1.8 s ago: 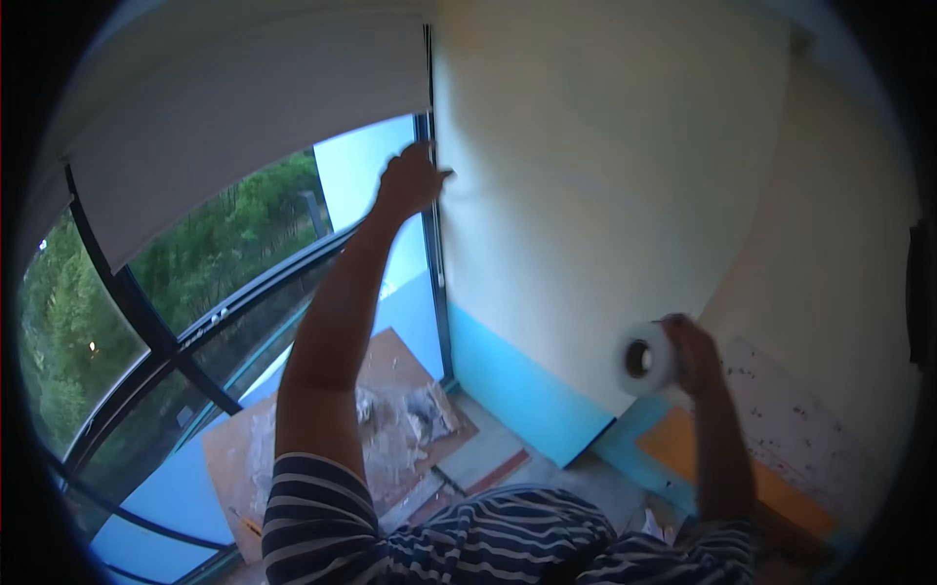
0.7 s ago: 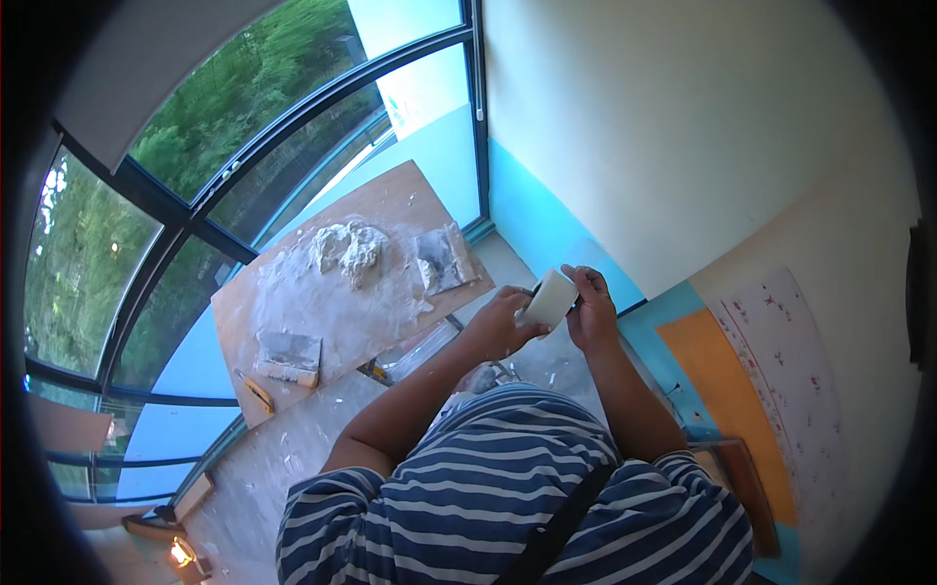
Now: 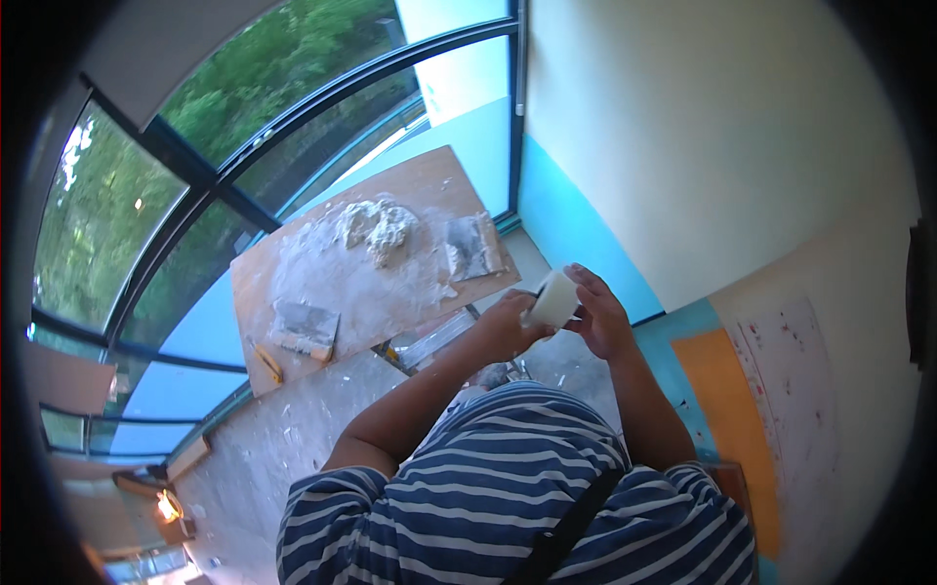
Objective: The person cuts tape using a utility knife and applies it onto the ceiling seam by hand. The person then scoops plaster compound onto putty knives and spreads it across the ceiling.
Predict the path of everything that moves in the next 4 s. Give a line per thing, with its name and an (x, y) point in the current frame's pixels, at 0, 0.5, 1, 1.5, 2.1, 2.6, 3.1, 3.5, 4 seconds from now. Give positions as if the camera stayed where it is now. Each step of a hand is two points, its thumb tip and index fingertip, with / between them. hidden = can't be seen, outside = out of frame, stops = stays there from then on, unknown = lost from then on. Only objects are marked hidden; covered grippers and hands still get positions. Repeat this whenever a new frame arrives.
roll of white mesh tape: (553, 300) (568, 315) (548, 308) (568, 317) (578, 328) (591, 320) (571, 331) (561, 333) (562, 341)
yellow utility knife: (268, 361) (268, 361) (246, 375) (485, 295) (540, 298) (419, 262) (267, 351) (276, 360) (276, 360)
cut strip of mesh tape: hidden hidden hidden hidden (587, 270) (600, 264) (560, 280) (554, 279) (565, 280)
left hand: (550, 331)/(536, 307) (294, 331)/(281, 332) (260, 373)/(257, 379) (472, 309)/(469, 294) (520, 312)/(517, 295) (414, 283)/(405, 265) (278, 352)/(266, 360) (469, 300)/(463, 292) (548, 325)/(549, 315)
right hand: (580, 289)/(574, 268) (585, 296)/(579, 271) (555, 311)/(550, 265) (571, 326)/(573, 275) (581, 336)/(586, 279) (595, 332)/(602, 276) (576, 337)/(569, 290) (566, 347)/(561, 294) (562, 353)/(563, 289)

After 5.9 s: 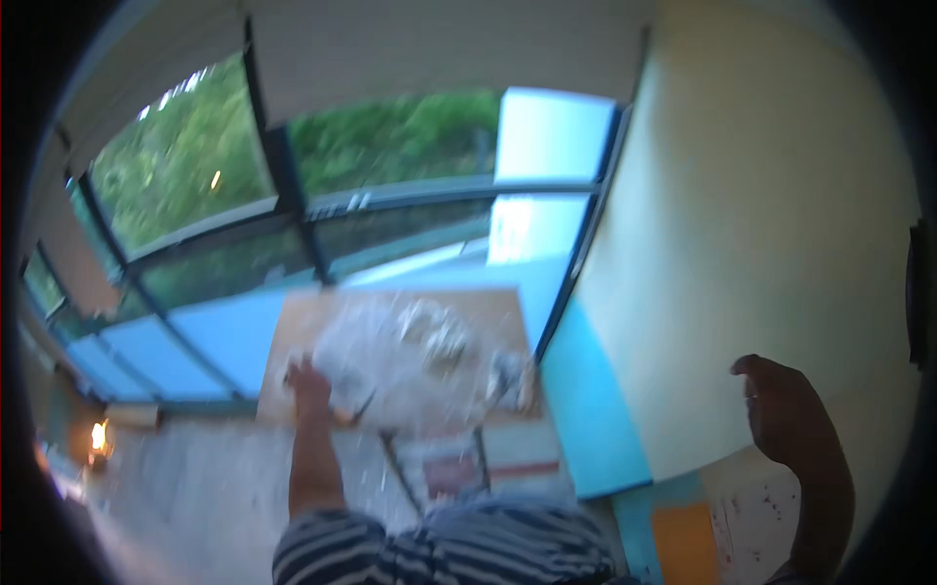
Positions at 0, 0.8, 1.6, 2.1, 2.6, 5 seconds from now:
cut strip of mesh tape: (741, 383) outside hidden hidden hidden hidden
left hand: (321, 369)/(307, 352) outside outside unknown

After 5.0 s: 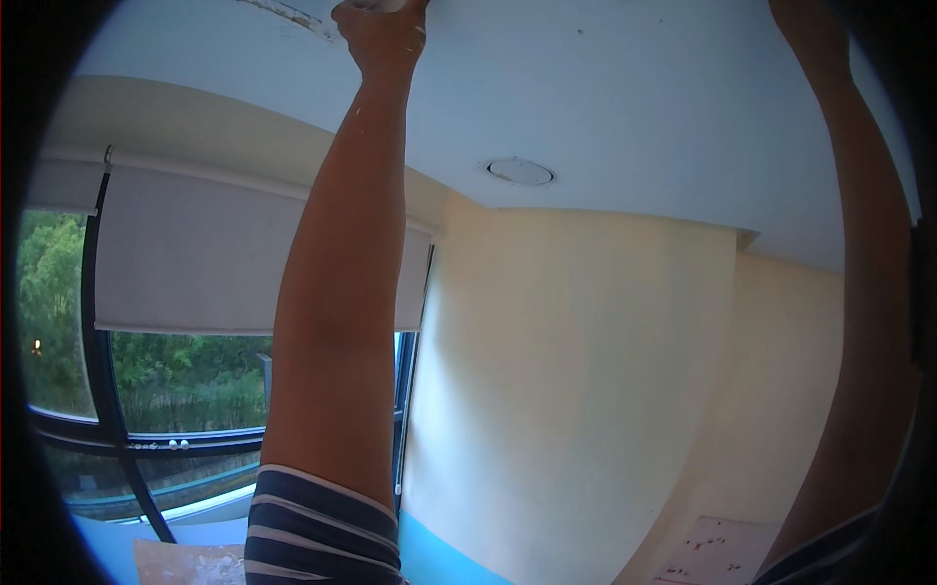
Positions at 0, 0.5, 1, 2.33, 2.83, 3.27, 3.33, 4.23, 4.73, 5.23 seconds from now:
cut strip of mesh tape: hidden (339, 24) outside hidden hidden hidden hidden hidden hidden hidden
left hand: outside/(359, 2) (332, 41)/(314, 52) (343, 36)/(316, 39) (456, 500)/(432, 473) outside unknown

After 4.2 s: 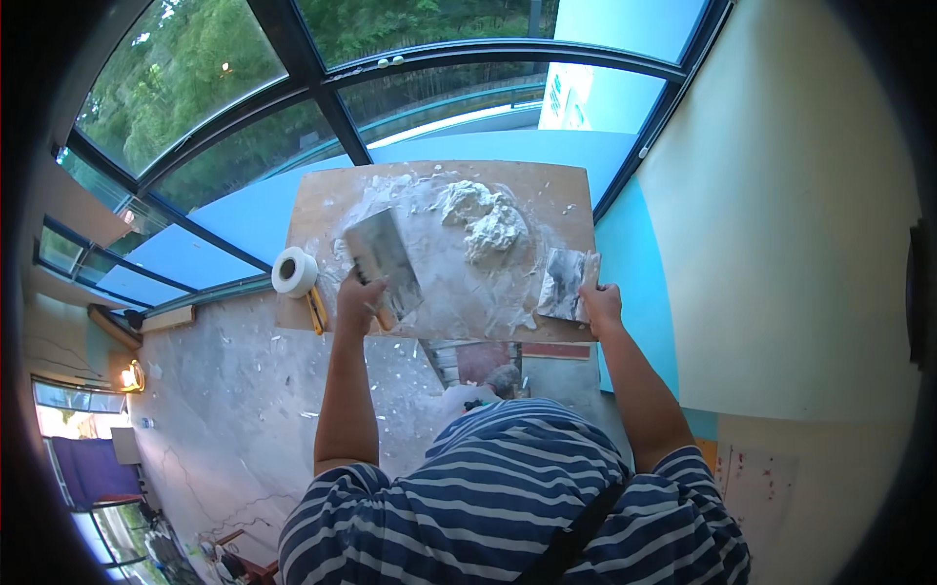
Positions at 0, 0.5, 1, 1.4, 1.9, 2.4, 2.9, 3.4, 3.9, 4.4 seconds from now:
wide putty knife with wooden handle: (382, 266) (461, 267) (500, 273) (539, 266) (561, 226) (594, 267) (586, 288) (656, 312) hidden hidden
plaster-caked putty knife: (568, 285) (531, 287) (533, 281) (590, 269) (635, 270) (680, 274) (710, 287) (727, 350) (737, 411) (734, 456)
left hand: (380, 276)/(380, 271) (452, 273)/(457, 271) (473, 295)/(475, 284) (496, 285)/(522, 264) (537, 256)/(538, 233) (564, 269)/(568, 252) (569, 256)/(579, 269) (634, 275)/(653, 280) unknown
right hand: (582, 291)/(594, 291) (536, 282)/(543, 283) (532, 276)/(533, 282) (602, 266)/(585, 253) (650, 271)/(633, 256) (693, 280)/(676, 261) (711, 302)/(710, 277) (710, 350)/(723, 344) (719, 417)/(727, 416) (716, 459)/(726, 457)

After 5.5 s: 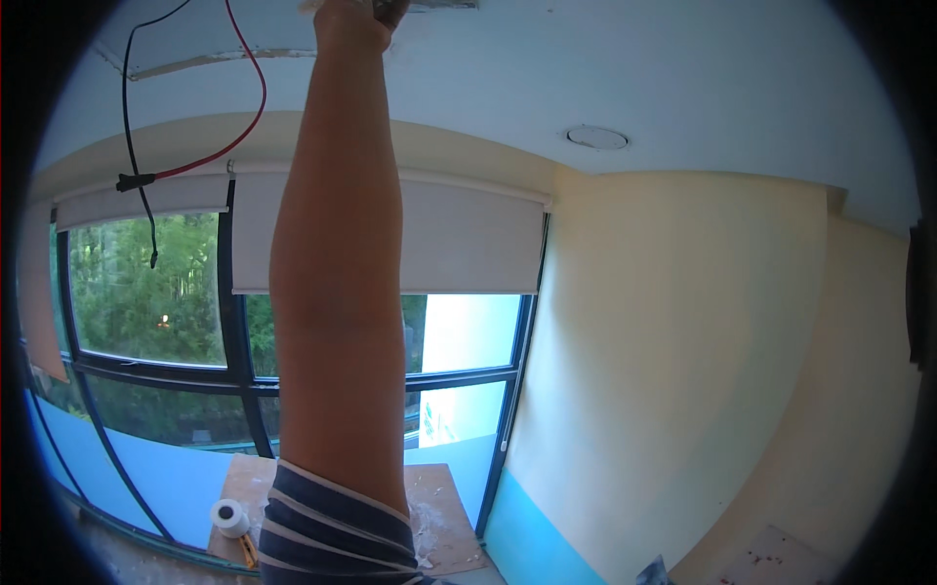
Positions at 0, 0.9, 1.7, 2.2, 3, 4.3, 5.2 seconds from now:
wide putty knife with wooden handle: (403, 4) (395, 40) (408, 0) (533, 26) outside (538, 527) (493, 336)
plaster-caked putty knife: (653, 572) (650, 581) outside outside outside (623, 526) (617, 540)
left hand: outside (369, 27)/(370, 31) (449, 28)/(418, 16) (546, 39)/(523, 38) outside (524, 535)/(528, 527) (483, 358)/(473, 344)
right hand: (647, 584)/(656, 574) outside/(654, 581) outside/(658, 584) outside outside (648, 529)/(637, 519) (623, 559)/(628, 549)

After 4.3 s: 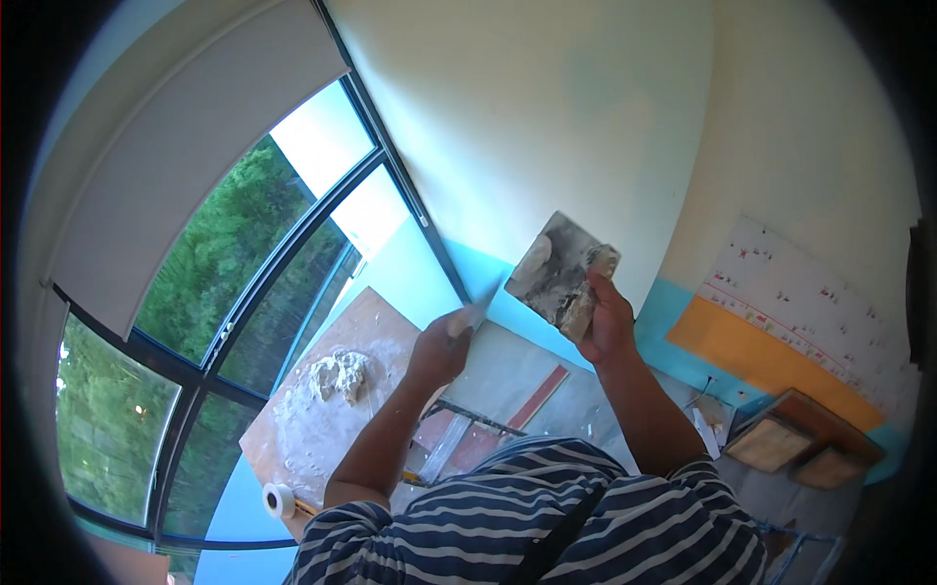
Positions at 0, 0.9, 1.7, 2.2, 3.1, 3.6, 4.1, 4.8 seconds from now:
wide putty knife with wooden handle: (471, 313) (241, 169) hidden hidden hidden hidden hidden hidden
plaster-caked putty knife: (562, 273) (567, 289) (635, 312) (616, 315) stops
left hand: (462, 331)/(461, 318) (246, 201)/(234, 194) unknown
right hand: (595, 268)/(575, 257) (586, 312)/(586, 295) (650, 330)/(652, 305) (625, 332)/(630, 311) unknown

